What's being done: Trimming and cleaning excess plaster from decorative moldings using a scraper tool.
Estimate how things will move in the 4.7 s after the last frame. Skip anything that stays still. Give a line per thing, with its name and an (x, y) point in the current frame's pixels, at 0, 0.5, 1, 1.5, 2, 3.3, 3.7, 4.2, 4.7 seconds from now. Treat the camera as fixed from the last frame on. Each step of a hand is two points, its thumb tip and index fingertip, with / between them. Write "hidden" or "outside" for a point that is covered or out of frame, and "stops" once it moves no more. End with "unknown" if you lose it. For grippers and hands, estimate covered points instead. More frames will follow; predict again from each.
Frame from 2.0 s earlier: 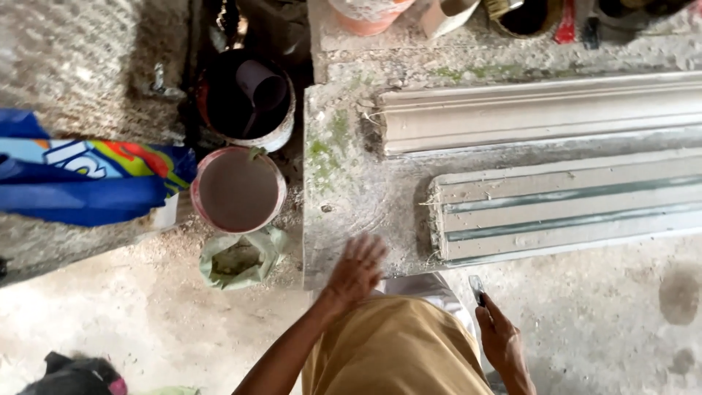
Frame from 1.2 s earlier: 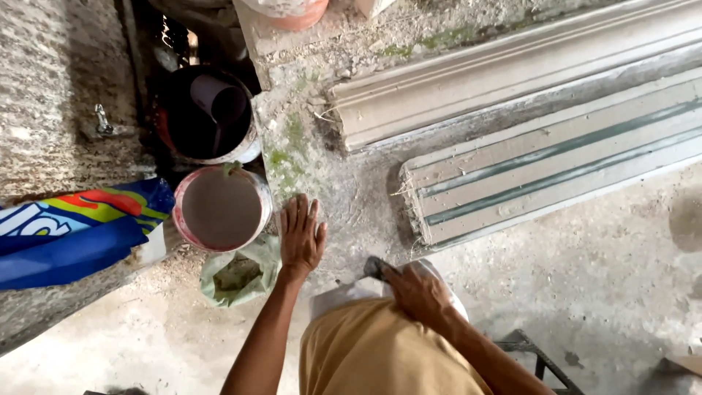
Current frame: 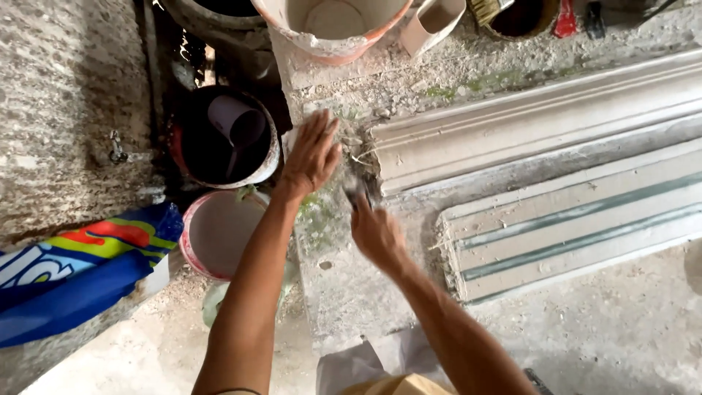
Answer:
metal putty scraper: (358, 196) (352, 180) (344, 196) (331, 167) (326, 171) (449, 313) (474, 315) (493, 308) (485, 298)
left hand: (339, 143)/(335, 116) (345, 127)/(351, 119) (333, 140)/(344, 136) (336, 126)/(348, 126) (328, 126)/(334, 113) (381, 266)/(379, 220) (374, 291)/(374, 271) (401, 271)/(397, 259) (286, 337)/(284, 331)
right hand: (354, 206)/(352, 191) (348, 193)/(348, 164) (340, 211)/(338, 192) (327, 181)/(329, 168) (317, 187)/(317, 164) (445, 338)/(454, 310) (472, 338)/(480, 312) (494, 332)/(497, 305) (490, 321)/(488, 295)

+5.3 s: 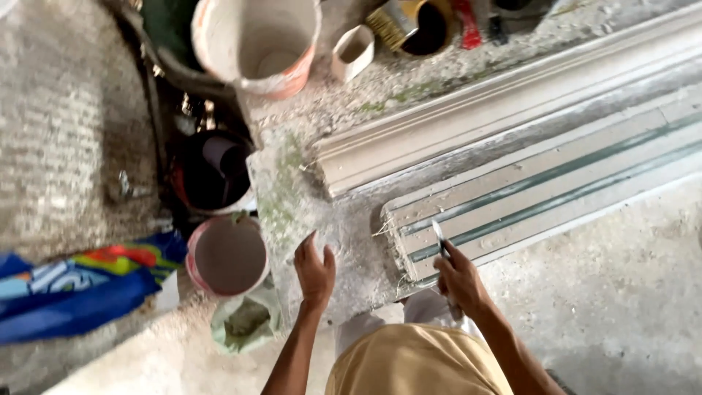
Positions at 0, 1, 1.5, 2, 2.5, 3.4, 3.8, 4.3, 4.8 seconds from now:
metal putty scraper: (443, 247) (478, 123) (529, 103) (690, 64) outside outside outside outside outside
left hand: (324, 247)/(314, 234) (358, 146)/(340, 101) (364, 144)/(342, 101) (373, 125)/(358, 91) (645, 79)/(638, 46) (655, 78)/(647, 48) outside outside outside
right hand: (439, 259)/(434, 252) (482, 128)/(468, 128) (519, 108)/(523, 111) (697, 50)/(683, 56) outside outside outside outside outside

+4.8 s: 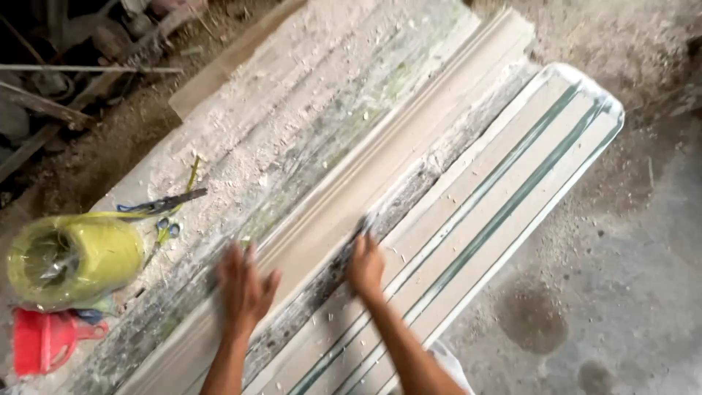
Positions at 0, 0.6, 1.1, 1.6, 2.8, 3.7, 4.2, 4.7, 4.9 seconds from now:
metal putty scraper: (363, 232) (432, 160) (425, 161) (453, 140) (501, 103) (500, 121) (500, 106) (527, 77) (470, 146)
left hand: (278, 270)/(249, 239) (315, 238)/(284, 210) (315, 238)/(287, 209) (316, 225)/(287, 203) (378, 174)/(346, 158) (380, 184)/(348, 167) (378, 183)/(346, 164) (380, 186)/(348, 168) (378, 189)/(349, 172)
right hand: (366, 237)/(374, 230) (431, 166)/(430, 167) (426, 162)/(418, 171) (459, 147)/(452, 158) (502, 102)/(502, 111) (508, 110)/(502, 115) (497, 102)/(490, 111) (523, 81)/(517, 93) (472, 143)/(482, 141)

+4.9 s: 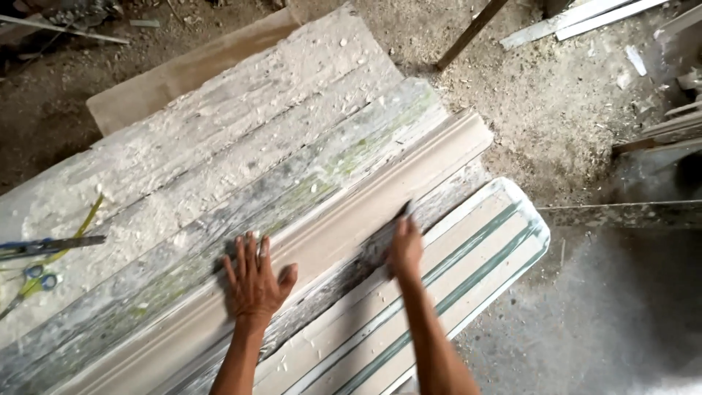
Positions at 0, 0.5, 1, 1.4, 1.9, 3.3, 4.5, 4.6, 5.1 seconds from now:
metal putty scraper: (403, 216) (526, 165) (367, 243) (366, 233) (401, 217) (411, 222) (392, 242) stops
right hand: (404, 216)/(416, 212) (535, 157)/(520, 173) (363, 247)/(364, 238) (373, 231)/(364, 234) (396, 232)/(405, 217) (423, 215)/(411, 214) (403, 238)/(392, 233) (408, 231)/(396, 228) (390, 242)/(386, 240)

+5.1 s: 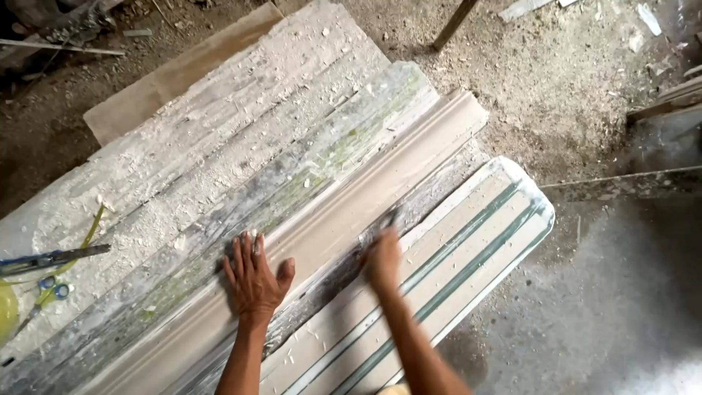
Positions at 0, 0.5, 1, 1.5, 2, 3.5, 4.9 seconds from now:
metal putty scraper: (385, 226) (400, 203) (425, 188) (474, 185) (338, 290) (529, 138) (564, 155)
left hand: (290, 260)/(256, 234) (291, 257)/(258, 231) (287, 265)/(255, 239) (287, 264)/(256, 239) (288, 264)/(254, 238) (280, 270)/(247, 244) (276, 300)/(237, 286)
right hand: (383, 232)/(380, 230) (407, 206)/(392, 212) (428, 187)/(440, 173) (476, 186)/(470, 188) (347, 294)/(332, 298) (519, 146)/(510, 147) (577, 162)/(561, 153)

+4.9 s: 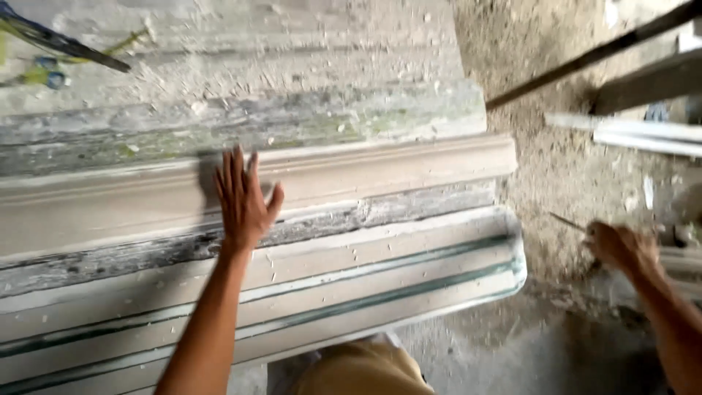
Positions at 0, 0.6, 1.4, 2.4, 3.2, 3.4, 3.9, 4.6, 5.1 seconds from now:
metal putty scraper: (581, 229) (546, 235) (610, 271) (513, 271) (505, 231) (513, 274) (515, 235) (522, 285) (524, 264)
left hand: (289, 189)/(264, 156) (325, 294)/(283, 272) (572, 234)/(541, 200) (466, 236)/(444, 212) (470, 238)/(450, 212) (470, 239)/(451, 213) (472, 237)/(452, 211) (473, 239)/(453, 213) (474, 242)/(454, 216)
right hand: (589, 240)/(579, 227) (533, 241)/(530, 254) (597, 264)/(583, 268) (529, 293)/(522, 272) (513, 261)/(507, 242) (516, 287)/(510, 269) (520, 254)/(511, 242) (526, 303)/(522, 284) (531, 289)/(522, 275)

